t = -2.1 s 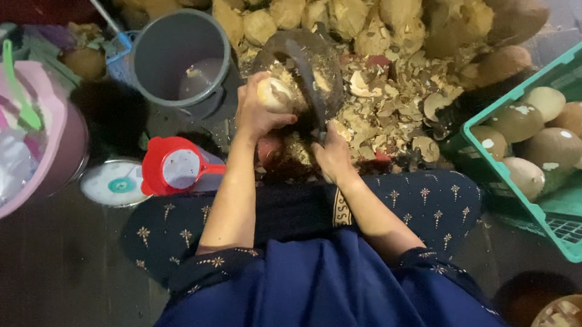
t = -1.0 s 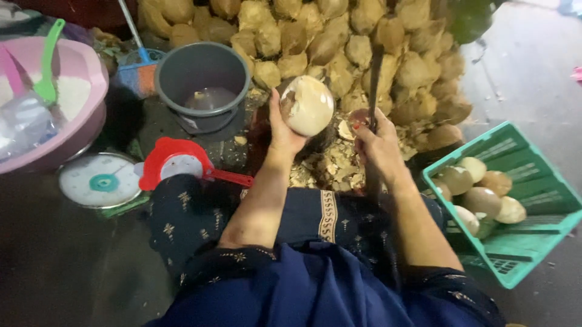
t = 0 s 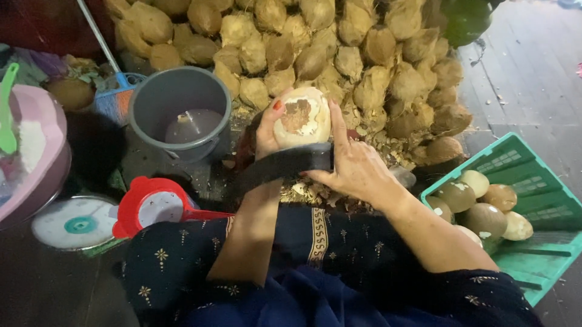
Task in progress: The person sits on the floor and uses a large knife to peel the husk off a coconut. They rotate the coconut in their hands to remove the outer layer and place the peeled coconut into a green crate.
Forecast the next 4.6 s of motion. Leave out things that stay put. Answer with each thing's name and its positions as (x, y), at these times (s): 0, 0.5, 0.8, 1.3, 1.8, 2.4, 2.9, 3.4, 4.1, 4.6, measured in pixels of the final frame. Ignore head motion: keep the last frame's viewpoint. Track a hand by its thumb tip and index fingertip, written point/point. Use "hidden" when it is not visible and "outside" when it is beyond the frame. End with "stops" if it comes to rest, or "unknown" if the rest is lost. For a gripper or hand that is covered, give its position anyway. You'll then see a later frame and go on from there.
pale peeled coconut: (301, 118) (314, 118) (302, 120) (299, 127) (308, 146) (288, 154) (285, 157) (282, 160) (290, 171) (293, 169)
large curved knife: (305, 159) (329, 131) (316, 131) (344, 121) (320, 165) (308, 167) (299, 160) (299, 164) (326, 168) (328, 177)
left hand: (281, 105)/(292, 89) (305, 103)/(311, 79) (290, 110)/(299, 83) (274, 125)/(279, 94) (295, 129)/(311, 101) (280, 154)/(286, 117) (278, 148)/(281, 134) (263, 156)/(286, 124) (272, 177)/(297, 139) (278, 167)/(298, 137)
right hand: (309, 170)/(334, 99) (322, 145)/(343, 97) (303, 149)/(326, 102) (330, 114)/(330, 104) (307, 182)/(341, 123) (302, 191)/(316, 140) (289, 177)/(308, 141) (292, 181)/(311, 140) (322, 154)/(312, 156) (314, 174)/(312, 153)

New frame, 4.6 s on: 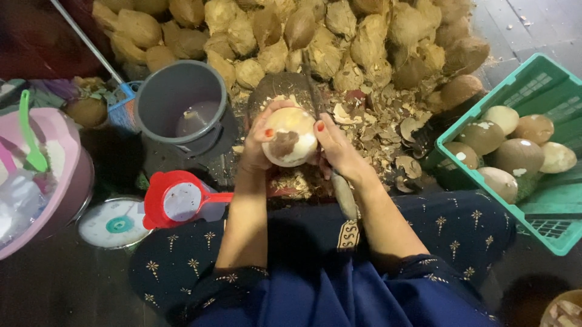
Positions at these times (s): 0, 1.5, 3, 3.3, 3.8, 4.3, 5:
pale peeled coconut: (290, 136) (297, 119) (296, 122) (307, 112) (292, 115) (275, 120) (225, 118)
large curved knife: (324, 136) (311, 117) (323, 116) (337, 120) (295, 126) (311, 127) (282, 149)
left hand: (273, 136)/(291, 104) (294, 113)/(276, 93) (296, 116)/(284, 93) (312, 111)/(299, 80) (262, 97)/(286, 95) (255, 105)/(267, 101) (208, 115)/(203, 115)
right hand: (307, 134)/(306, 117) (306, 128)/(322, 101) (313, 120)/(321, 108) (340, 105)/(317, 123) (293, 142)/(315, 103) (302, 135)/(306, 110) (285, 174)/(282, 139)

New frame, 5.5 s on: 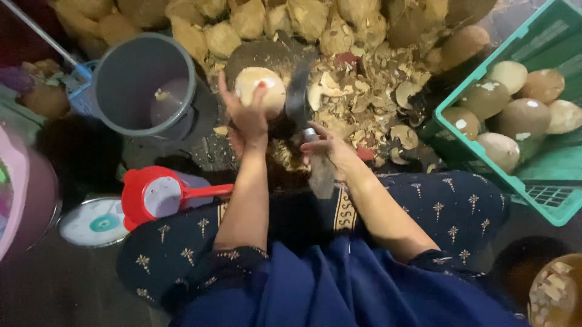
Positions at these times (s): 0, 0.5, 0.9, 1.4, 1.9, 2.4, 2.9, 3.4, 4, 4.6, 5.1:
pale peeled coconut: (260, 93) (264, 103) (266, 103) (265, 100) (268, 108) (272, 110) (278, 106) (265, 102) (266, 100) (269, 101) (272, 107)
large curved knife: (303, 114) (287, 104) (276, 102) (281, 101) (296, 108) (306, 110) (309, 104) (301, 81) (288, 80) (288, 80) (299, 107)
left hand: (262, 83)/(216, 69) (266, 90)/(255, 74) (272, 96)/(257, 80) (274, 98)/(256, 80) (278, 116)/(260, 79) (273, 141)/(268, 77) (287, 136)/(271, 84) (285, 124)/(249, 87) (289, 118)/(248, 85) (290, 118)/(248, 82) (292, 131)/(262, 79)
right hand: (310, 148)/(308, 125) (291, 157)/(288, 132) (284, 155)/(288, 137) (286, 154)/(288, 138) (296, 155)/(296, 141) (305, 153)/(308, 142) (301, 154)/(302, 136) (295, 119)/(308, 106) (229, 106)/(223, 78) (285, 105)/(276, 78) (306, 164)/(301, 142)

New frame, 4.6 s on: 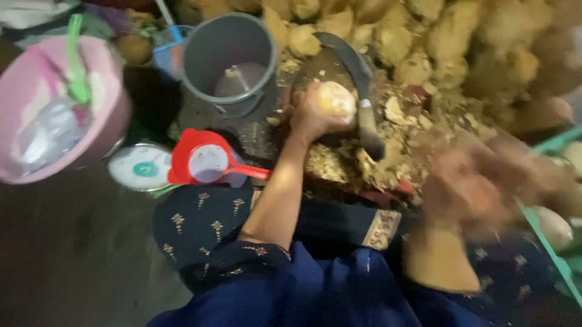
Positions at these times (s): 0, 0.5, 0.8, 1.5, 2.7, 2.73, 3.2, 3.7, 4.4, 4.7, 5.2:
pale peeled coconut: (333, 104) (336, 110) (337, 110) (336, 106) (336, 107) (336, 107) (333, 108) (335, 106) (343, 109) stops
large curved knife: (363, 91) (360, 118) (365, 120) (346, 108) (366, 117) (371, 115) (350, 107) (359, 117) (364, 108) (373, 119) (354, 108)
left hand: (348, 126)/(318, 81) (348, 138)/(335, 82) (349, 132)/(340, 83) (346, 138)/(334, 91) (346, 131)/(330, 90) (347, 131)/(331, 90) (349, 123)/(336, 86) (348, 136)/(330, 89) (356, 145)/(346, 86) (352, 141)/(340, 88) (354, 131)/(340, 96)
right hand: (351, 111)/(352, 83) (351, 173)/(350, 151) (353, 171)/(359, 151) (346, 154)/(355, 142) (353, 157)/(363, 152) (355, 158)/(364, 151) (340, 156)/(349, 140) (352, 161)/(358, 156) (346, 156)/(353, 140) (356, 164)/(363, 156) (343, 163)/(348, 145)

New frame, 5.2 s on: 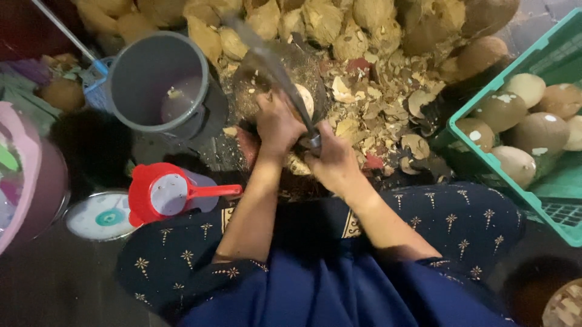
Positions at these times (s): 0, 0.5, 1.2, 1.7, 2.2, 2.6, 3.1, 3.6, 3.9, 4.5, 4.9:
pale peeled coconut: (293, 104) (291, 104) (279, 104) (283, 102) (279, 103) (281, 101) (287, 108) (275, 113) (254, 110) (469, 87) (575, 82)
large curved knife: (297, 102) (314, 108) (296, 99) (296, 100) (309, 109) (316, 107) (292, 104) (285, 116) (293, 84) (300, 89) (300, 89)
left hand: (308, 123)/(283, 92) (308, 122)/(278, 83) (293, 119)/(269, 89) (297, 119)/(275, 82) (301, 125)/(273, 83) (300, 129)/(274, 82) (303, 141)/(281, 92) (295, 141)/(274, 99) (277, 124)/(247, 89) (281, 98)/(248, 63) (244, 96)/(214, 92)
right hand: (301, 159)/(302, 140) (311, 158)/(317, 141) (307, 155)/(311, 140) (303, 155)/(305, 141) (310, 152)/(314, 141) (310, 154)/(314, 142) (306, 157)/(311, 145) (304, 164)/(307, 147) (290, 121)/(298, 103) (514, 93)/(477, 73) (461, 49)/(457, 43)

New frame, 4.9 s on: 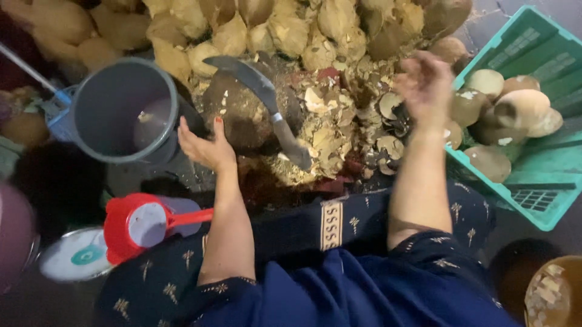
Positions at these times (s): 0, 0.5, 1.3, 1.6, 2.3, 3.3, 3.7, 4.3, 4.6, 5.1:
large curved knife: (270, 104) (270, 104) (270, 104) (270, 104) (270, 104) (270, 104) (270, 104) (270, 104) (274, 104) (293, 120)
brown husked coconut: (447, 52) (441, 70) (431, 76) (422, 79) (387, 117) (370, 143) (372, 145) (224, 137) (193, 119) (237, 116)
left hand: (215, 119)/(183, 118) (233, 123)/(193, 119) (233, 120)/(198, 115) (233, 119)/(200, 114) (233, 119)/(205, 112) (218, 108)/(187, 109) (259, 99)/(235, 88) (192, 140)/(198, 109) (166, 136)/(147, 101) (271, 133)/(205, 86)
right hand: (420, 59)/(415, 53) (413, 65)/(429, 50) (434, 48)/(459, 56) (424, 48)/(447, 52) (380, 97)/(408, 98) (375, 124)/(388, 116) (385, 133)/(389, 135) (294, 148)/(286, 119) (284, 162)/(289, 117) (294, 164)/(298, 160)

